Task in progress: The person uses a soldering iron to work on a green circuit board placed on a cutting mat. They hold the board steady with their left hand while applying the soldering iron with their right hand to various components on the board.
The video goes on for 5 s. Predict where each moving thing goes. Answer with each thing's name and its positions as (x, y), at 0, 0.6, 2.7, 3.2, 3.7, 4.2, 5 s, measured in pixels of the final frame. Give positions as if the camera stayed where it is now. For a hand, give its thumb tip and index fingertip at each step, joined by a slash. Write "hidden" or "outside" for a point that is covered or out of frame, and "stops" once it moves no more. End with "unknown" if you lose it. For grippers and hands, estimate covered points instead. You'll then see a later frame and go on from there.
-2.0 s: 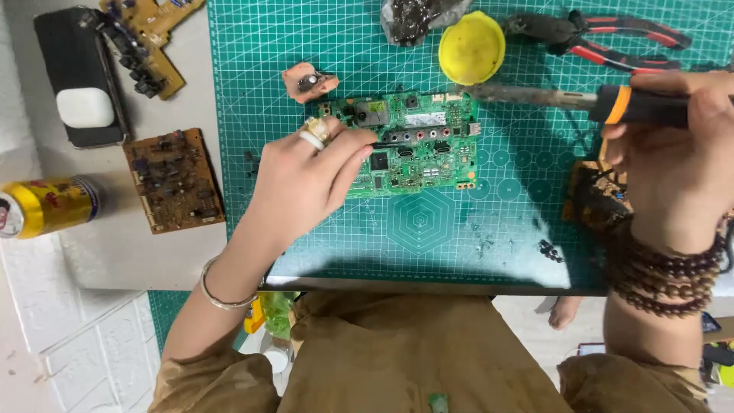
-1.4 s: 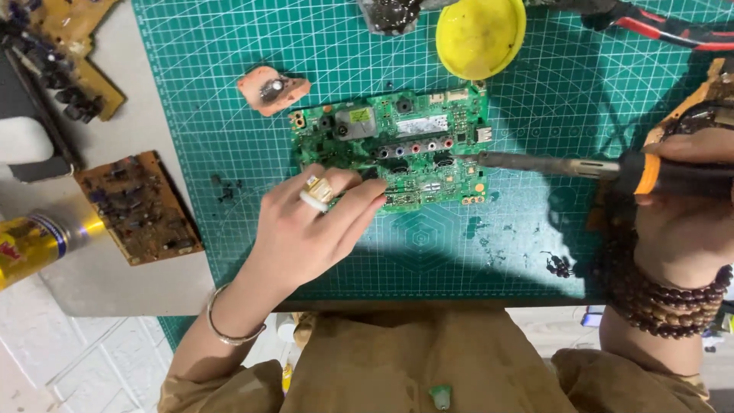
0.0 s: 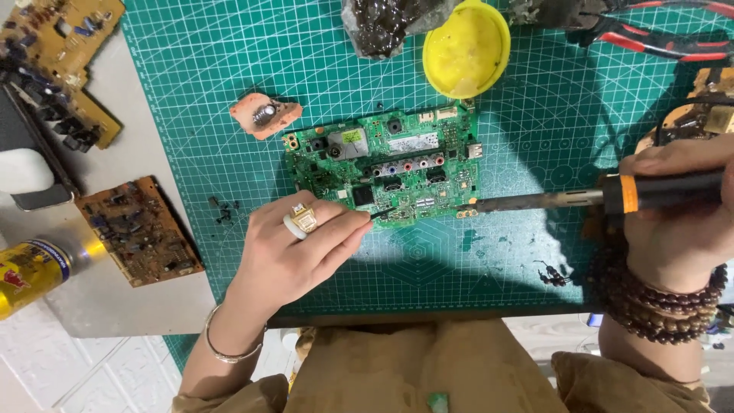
black and orange soldering iron: (627, 194) (594, 176) hidden hidden (670, 138) (658, 163) (642, 176)
black tweezers: (377, 215) (353, 215) (410, 222) (375, 276) (358, 257) (389, 216) (430, 175)
left hand: (366, 224)/(362, 221) (344, 219)/(339, 221) (399, 223)/(389, 228) (361, 280)/(366, 281) (350, 264)/(347, 267) (379, 221)/(373, 223) (421, 181)/(414, 172)
right hand: (731, 164)/(653, 170) (679, 164)/(606, 147) unknown

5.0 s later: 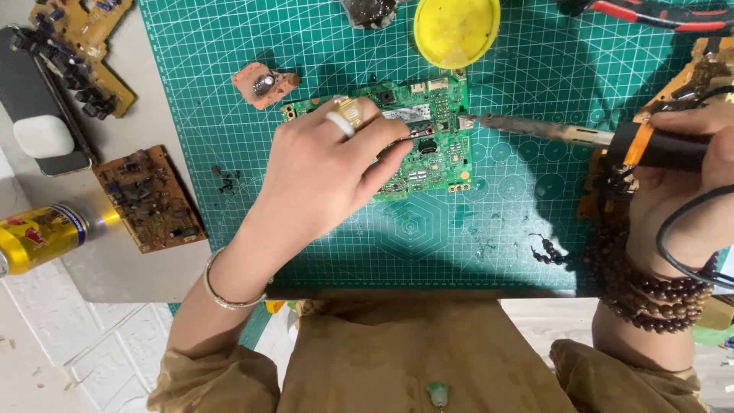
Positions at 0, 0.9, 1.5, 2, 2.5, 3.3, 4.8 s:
black and orange soldering iron: (637, 145) (597, 148) (592, 147) (593, 147) (590, 149) (580, 156) (576, 160)
black tweezers: (415, 135) (431, 133) (432, 136) (433, 134) (428, 135) (426, 140) (421, 140)
left hand: (406, 141)/(400, 132) (422, 130)/(408, 137) (419, 133)/(403, 145) (389, 129)/(392, 160) (400, 133)/(398, 152) (414, 144)/(400, 150) (415, 148)/(405, 137)
right hand: (725, 142)/(660, 125) (671, 131)/(626, 133) (659, 134)/(616, 130) (665, 135)/(620, 130) (662, 137)/(616, 132) (639, 141)/(606, 140) (631, 150)/(602, 144)

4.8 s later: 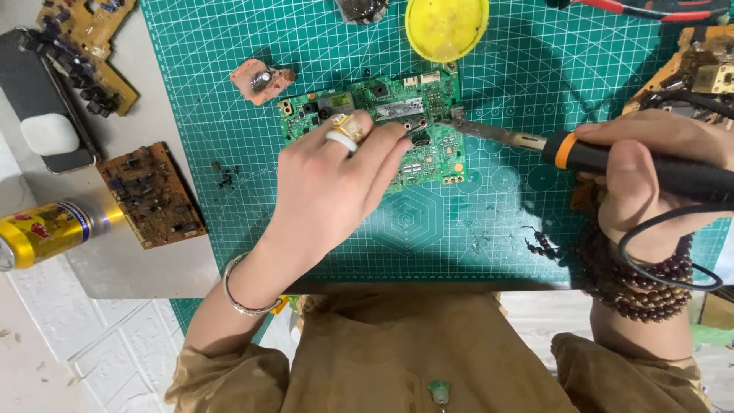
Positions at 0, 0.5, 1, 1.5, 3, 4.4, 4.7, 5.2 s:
black and orange soldering iron: (564, 150) (565, 150) (560, 149) (572, 129) (481, 229) (459, 261) (459, 276) (460, 285)
black tweezers: (412, 132) (380, 140) (374, 143) (363, 151) (357, 158) (351, 168) (351, 174) (355, 200)
green circuit board: (375, 134) (375, 134) (375, 134) (371, 142) (358, 153) (357, 169) (357, 174) (355, 203)
left hand: (406, 140)/(396, 130) (370, 141)/(363, 138) (384, 151)/(361, 138) (380, 163)/(365, 125) (369, 174)/(358, 143) (369, 181)/(369, 146) (366, 190)/(366, 158) (365, 221)/(365, 188)
right hand: (616, 139)/(591, 135) (613, 142)/(587, 130) (606, 137)/(581, 125) (614, 108)/(587, 109) (482, 252)/(482, 234) (461, 281)/(464, 255) (461, 293)/(462, 273) (463, 305)/(461, 286)

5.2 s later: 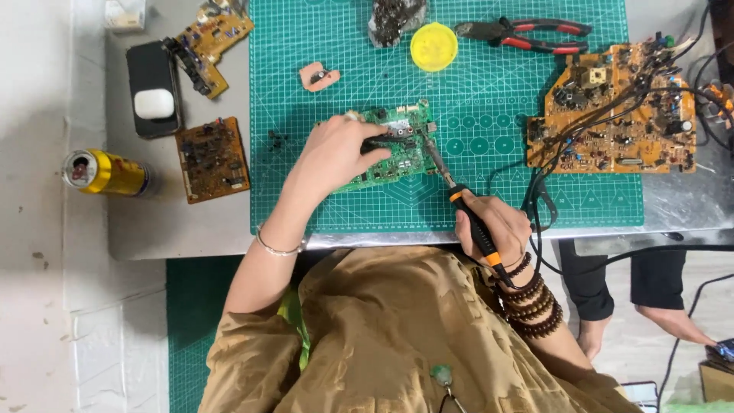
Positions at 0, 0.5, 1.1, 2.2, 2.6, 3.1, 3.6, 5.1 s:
black tweezers: (378, 142) (392, 128) (400, 134) (410, 131) stops
left hand: (385, 157)/(385, 136) (392, 128)/(400, 127) (402, 138)/(412, 134) (415, 128)/(414, 129) stops

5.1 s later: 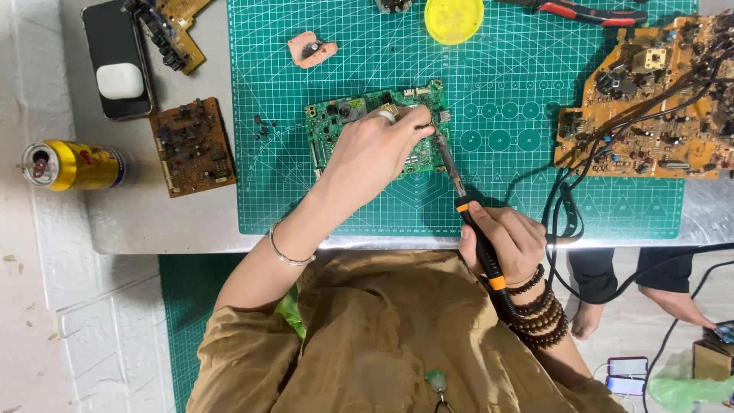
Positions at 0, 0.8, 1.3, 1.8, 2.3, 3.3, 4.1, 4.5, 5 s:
black tweezers: (421, 126) (421, 128) (426, 139) (433, 153) (431, 156) (429, 155) (423, 155) (426, 150) (430, 148)
left hand: (427, 133)/(428, 131) (427, 133)/(431, 128) (427, 136)/(437, 131) (419, 147)/(432, 147) (418, 146)/(429, 147) (418, 152)/(430, 151) (423, 158)/(416, 149) (414, 151)/(421, 148) (407, 151)/(424, 143)

